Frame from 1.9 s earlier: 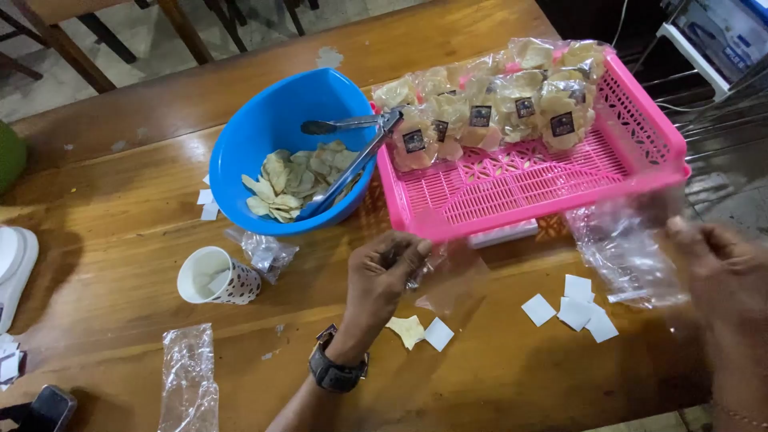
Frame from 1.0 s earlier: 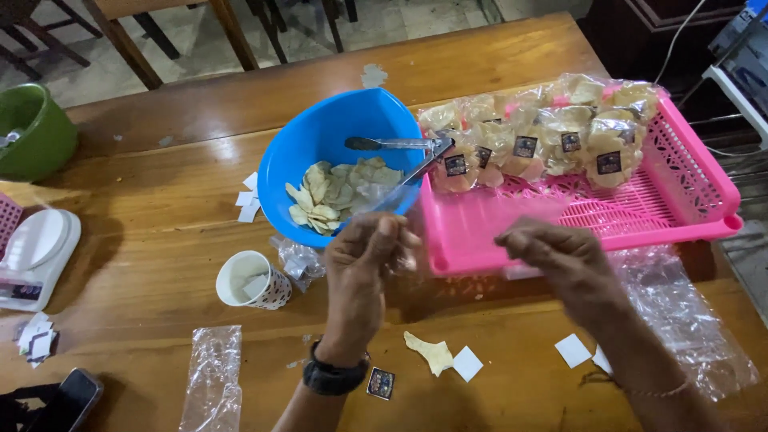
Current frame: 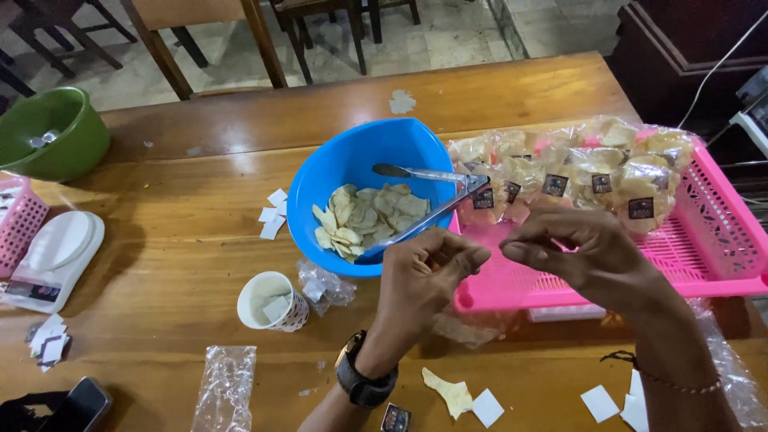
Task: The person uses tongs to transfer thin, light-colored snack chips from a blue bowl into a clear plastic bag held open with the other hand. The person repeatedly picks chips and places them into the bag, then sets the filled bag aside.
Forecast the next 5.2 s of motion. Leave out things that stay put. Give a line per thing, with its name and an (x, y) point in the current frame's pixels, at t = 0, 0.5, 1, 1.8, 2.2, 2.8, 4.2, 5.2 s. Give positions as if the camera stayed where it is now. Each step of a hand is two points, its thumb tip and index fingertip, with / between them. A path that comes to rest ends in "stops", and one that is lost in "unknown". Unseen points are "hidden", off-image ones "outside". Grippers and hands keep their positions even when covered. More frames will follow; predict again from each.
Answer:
clear plastic bag: (478, 294) (467, 279) (466, 290) (462, 294) (462, 299) (457, 261) (454, 295) (465, 282)
left hand: (486, 257)/(481, 256) (466, 247)/(472, 231) (471, 258)/(473, 257) (461, 248)/(461, 238) (459, 245)/(464, 246) (462, 246)/(459, 239) (472, 266)/(458, 262) (471, 260)/(477, 236)
right hand: (516, 261)/(508, 254) (507, 241)/(508, 256) (499, 252)/(487, 239) (487, 260)/(481, 255) (492, 254)/(494, 265) (491, 256)/(484, 212) (494, 280)/(492, 267) (498, 274)/(496, 263)

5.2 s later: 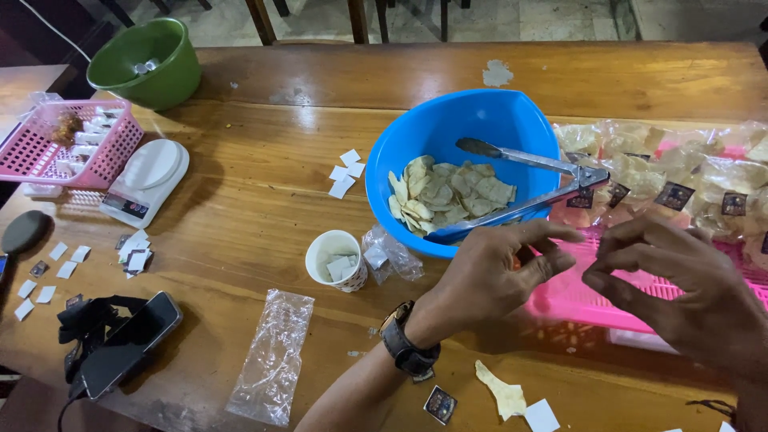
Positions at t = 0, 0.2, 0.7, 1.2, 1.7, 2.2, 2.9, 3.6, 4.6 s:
clear plastic bag: (554, 288) (555, 288) (556, 286) (560, 288) (565, 287) (577, 288) (591, 287) (604, 285) (621, 276)
left hand: (572, 266)/(584, 240) (569, 269)/(581, 233) (568, 265)/(574, 240) (577, 281)/(583, 231) (561, 284)/(585, 252) (565, 289)/(577, 269) (564, 298)/(567, 293) (573, 315)/(562, 302) (537, 286)/(556, 263)
right hand: (594, 287)/(594, 274) (599, 276)/(606, 277) (587, 283)/(588, 253) (606, 261)/(609, 259) (598, 295)/(589, 273) (599, 309)/(590, 280) (597, 305)/(583, 301) (645, 295)/(632, 278) (691, 281)/(706, 287)

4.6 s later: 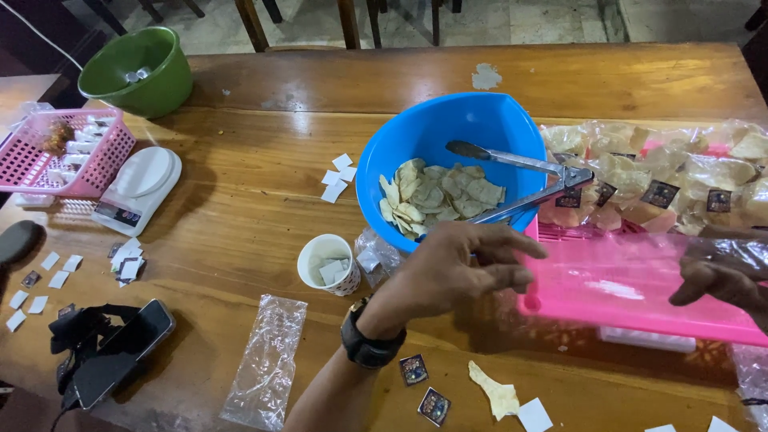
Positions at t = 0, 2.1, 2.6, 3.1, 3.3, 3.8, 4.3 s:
clear plastic bag: (612, 274) (614, 269) (606, 259) (617, 261) (627, 291) (594, 315) (550, 326)
left hand: (526, 283)/(544, 260) (527, 256)/(532, 244) (522, 249)/(530, 239) (567, 328)/(539, 214) (616, 399)/(637, 267) (599, 338)/(594, 264) (560, 339)/(545, 278)
right hand: (682, 278)/(698, 283) (711, 261)/(671, 235) (710, 217)/(674, 225) (654, 259)/(678, 299) (625, 293)/(636, 310) (581, 325)/(586, 312) (551, 362)/(541, 320)

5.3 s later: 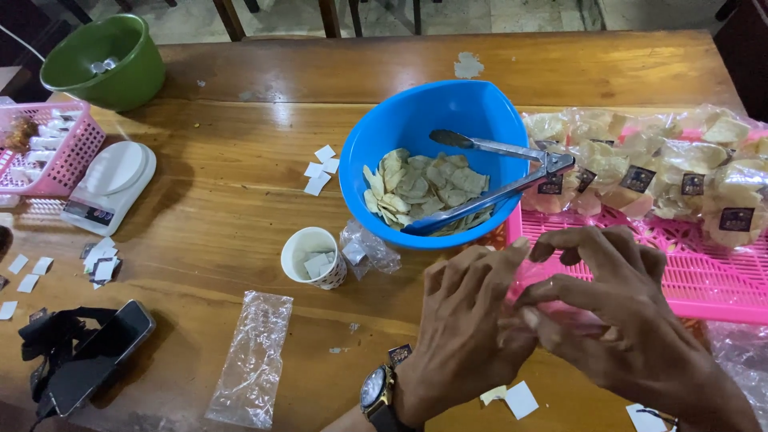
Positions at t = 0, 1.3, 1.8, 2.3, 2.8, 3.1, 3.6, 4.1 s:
metal tongs: (497, 174) (471, 180) (473, 180) (473, 183) (452, 194) (458, 190) (494, 154) (491, 169)
clear plastic bag: (546, 300) (512, 303) (511, 299) (528, 305) stops
left hand: (536, 322)/(523, 253) (502, 317)/(486, 263) (501, 317)/(491, 266) (509, 324)/(503, 272) stops
right hand: (528, 325)/(523, 317) (465, 219)/(489, 147) (471, 206)/(479, 135) (497, 222)/(503, 165) (459, 225)/(454, 167) (468, 208)/(470, 166) (495, 183)/(521, 149) (514, 193)/(506, 140)

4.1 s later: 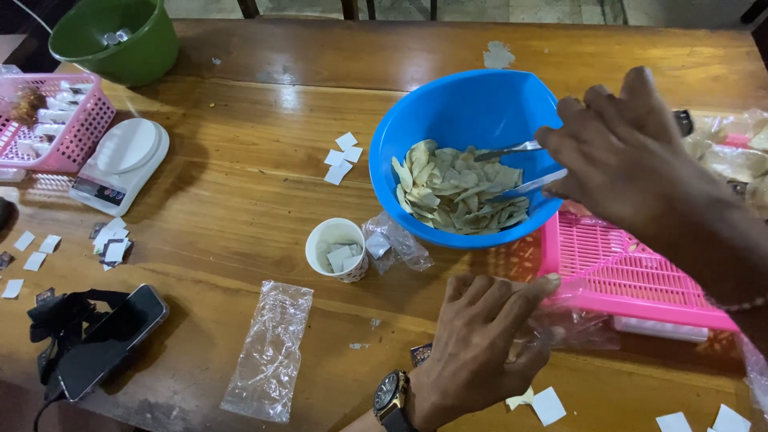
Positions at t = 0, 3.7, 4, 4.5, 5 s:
metal tongs: (534, 166) outside (575, 65) (507, 101) (571, 66)
clear plastic bag: (574, 312) (512, 132) (530, 140) (527, 170) (539, 162)
pale snack chips: (494, 180) (504, 123) (520, 128) (525, 138) (530, 148)
left hand: (558, 328)/(556, 281) (547, 144)/(515, 94) (552, 151)/(527, 122) (547, 167)/(535, 123) (571, 171)/(540, 128)
right hand: (555, 192)/(550, 136) (703, 68)/(734, 146) (558, 159)/(607, 106) (567, 169)/(584, 145) (597, 156)/(614, 164)

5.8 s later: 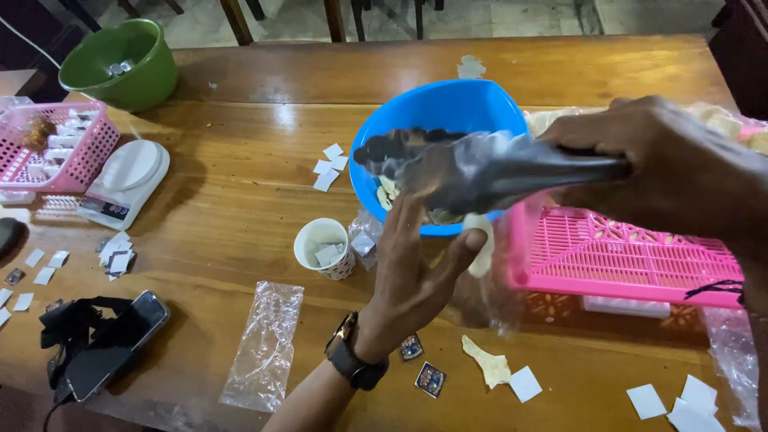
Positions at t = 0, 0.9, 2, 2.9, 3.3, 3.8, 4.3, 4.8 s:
metal tongs: (492, 168) (503, 230) (543, 234) (490, 264) (483, 284) (479, 263) (552, 84) (519, 141)
clear plastic bag: (494, 264) (513, 294) (503, 293) (502, 258) (501, 271) (492, 256) (502, 255) (529, 293)
pale snack chips: (479, 244) (513, 288) (483, 286) (484, 291) (484, 292) (466, 281) (456, 279) (468, 291)
left hand: (478, 235)/(453, 176) (497, 302)/(470, 233) (488, 298)/(480, 292) (494, 303)/(491, 274) (503, 310)/(516, 296) (489, 303)/(491, 298) (475, 294)/(482, 286) (489, 315)/(496, 278)
right hand: (559, 184)/(570, 182) (559, 228)/(535, 214) (598, 236)/(576, 228) (557, 249)/(538, 246) (552, 255)/(506, 235) (541, 264)/(494, 225) (621, 133)/(569, 123) (538, 171)/(567, 150)

